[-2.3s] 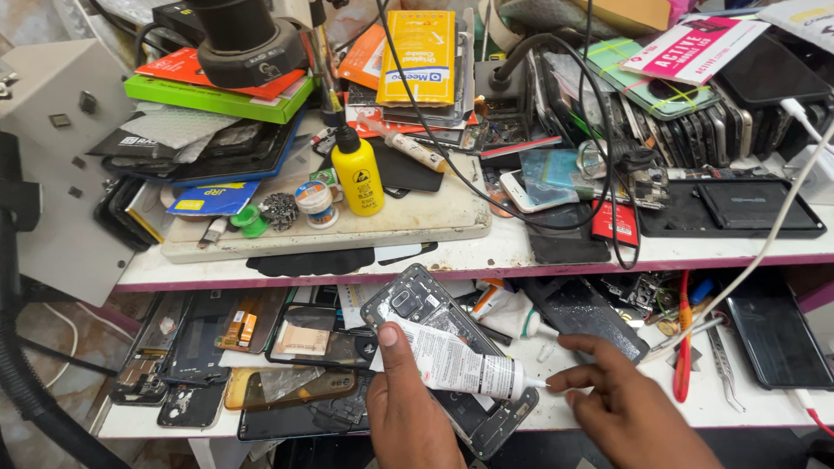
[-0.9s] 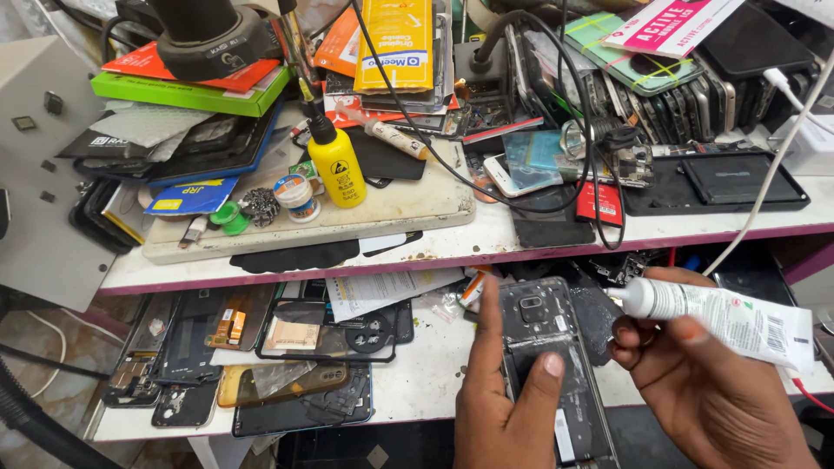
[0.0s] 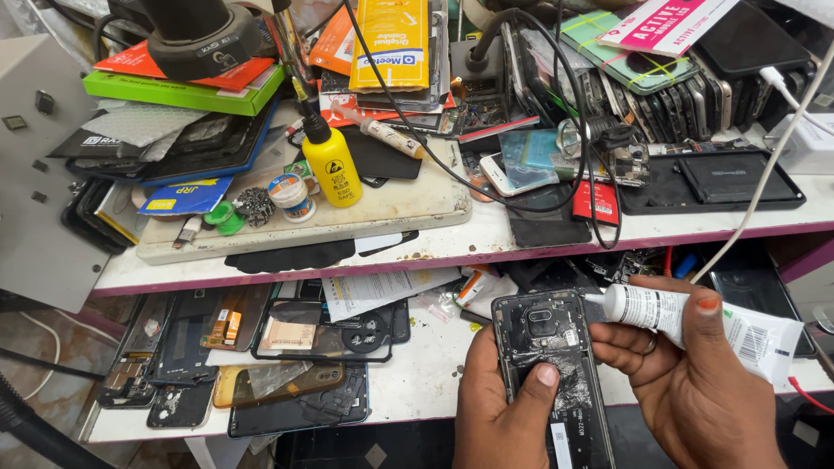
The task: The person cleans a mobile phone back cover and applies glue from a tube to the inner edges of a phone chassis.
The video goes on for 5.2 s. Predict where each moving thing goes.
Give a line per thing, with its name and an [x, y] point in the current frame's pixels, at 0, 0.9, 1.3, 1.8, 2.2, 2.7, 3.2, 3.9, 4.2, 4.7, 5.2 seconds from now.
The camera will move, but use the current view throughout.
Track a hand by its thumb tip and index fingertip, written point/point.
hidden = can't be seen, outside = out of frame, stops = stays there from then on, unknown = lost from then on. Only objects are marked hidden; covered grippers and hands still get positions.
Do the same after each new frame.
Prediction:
black phone chassis with exposed back: [553, 386] [548, 383] [544, 379] [536, 374] [528, 372] [517, 369] [526, 374] [526, 373] [517, 371] [492, 373] [482, 372]
white glue tube: [700, 326] [694, 327] [689, 330] [681, 333] [673, 339] [666, 350] [700, 346] [701, 380] [684, 390] [657, 415] [705, 336]
left hand: [549, 365]/[540, 317] [545, 363]/[529, 309] [539, 352]/[526, 307] [531, 347]/[512, 301] [520, 344]/[502, 299] [505, 342]/[484, 294] [514, 346]/[499, 297] [508, 350]/[507, 302] [506, 348]/[499, 302] [479, 340]/[469, 297] [470, 337]/[456, 294]
right hand: [716, 291]/[635, 284] [704, 292]/[629, 291] [697, 295]/[625, 296] [690, 298]/[621, 300] [679, 305]/[615, 305] [675, 314]/[616, 310] [714, 325]/[644, 300] [735, 319]/[636, 373] [709, 334]/[622, 388] [648, 370]/[601, 414] [738, 302]/[646, 325]

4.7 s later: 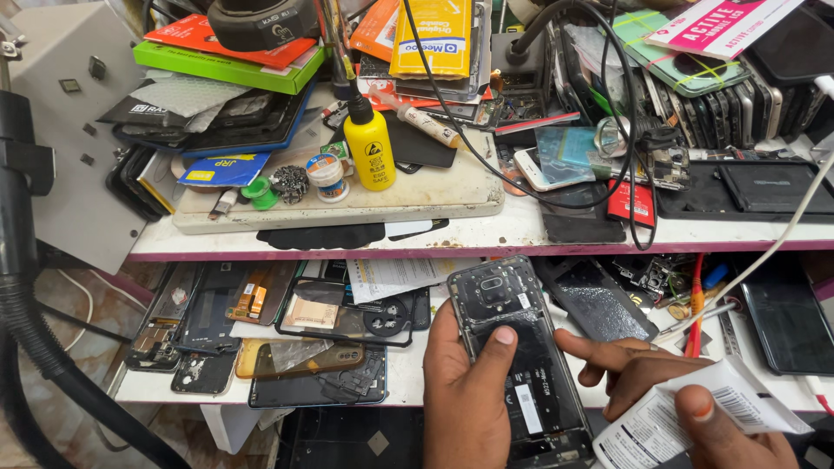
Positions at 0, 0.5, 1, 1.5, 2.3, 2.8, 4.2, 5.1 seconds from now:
black phone chassis with exposed back: [520, 365] [509, 363] [556, 379] [556, 380] [555, 377] [550, 374] [527, 364] [499, 350]
white glue tube: [688, 419] [745, 344] [756, 345] [739, 365] [722, 366] [710, 369] [688, 377] [671, 383]
left hand: [509, 330]/[500, 288] [500, 327]/[487, 284] [552, 349]/[533, 306] [554, 355]/[535, 305] [553, 347]/[534, 303] [546, 349]/[529, 298] [520, 332]/[505, 292] [486, 316]/[473, 285]
right hand: [684, 373]/[626, 416] [783, 312]/[684, 328] [749, 324]/[683, 305] [725, 331]/[665, 318] [708, 331]/[650, 325] [701, 325]/[646, 337] [680, 334]/[631, 350] [664, 343]/[620, 356]

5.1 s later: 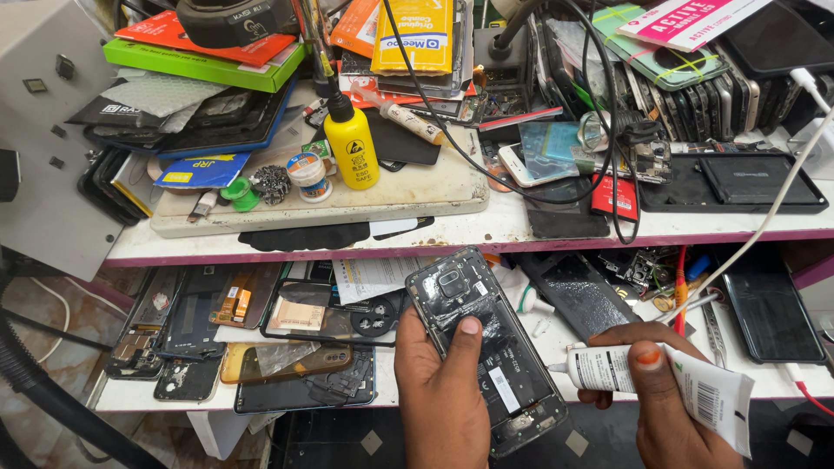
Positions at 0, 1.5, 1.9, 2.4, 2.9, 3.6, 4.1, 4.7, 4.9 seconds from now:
black phone chassis with exposed back: [485, 349] [454, 338] [452, 339] [452, 338] stops
white glue tube: [655, 377] [655, 379] [657, 378] [656, 378] [648, 383] [636, 393] [628, 399] [613, 414] [618, 413]
left hand: [472, 315]/[459, 284] [431, 313]/[425, 292] [427, 315]/[421, 293] stops
right hand: [648, 338]/[606, 351] [646, 339]/[605, 354] [646, 337]/[606, 353] [649, 338]/[604, 351] [638, 339]/[597, 357] [626, 350]/[587, 365] [616, 356]/[581, 371] [594, 375]/[566, 388] [602, 371]/[568, 384]

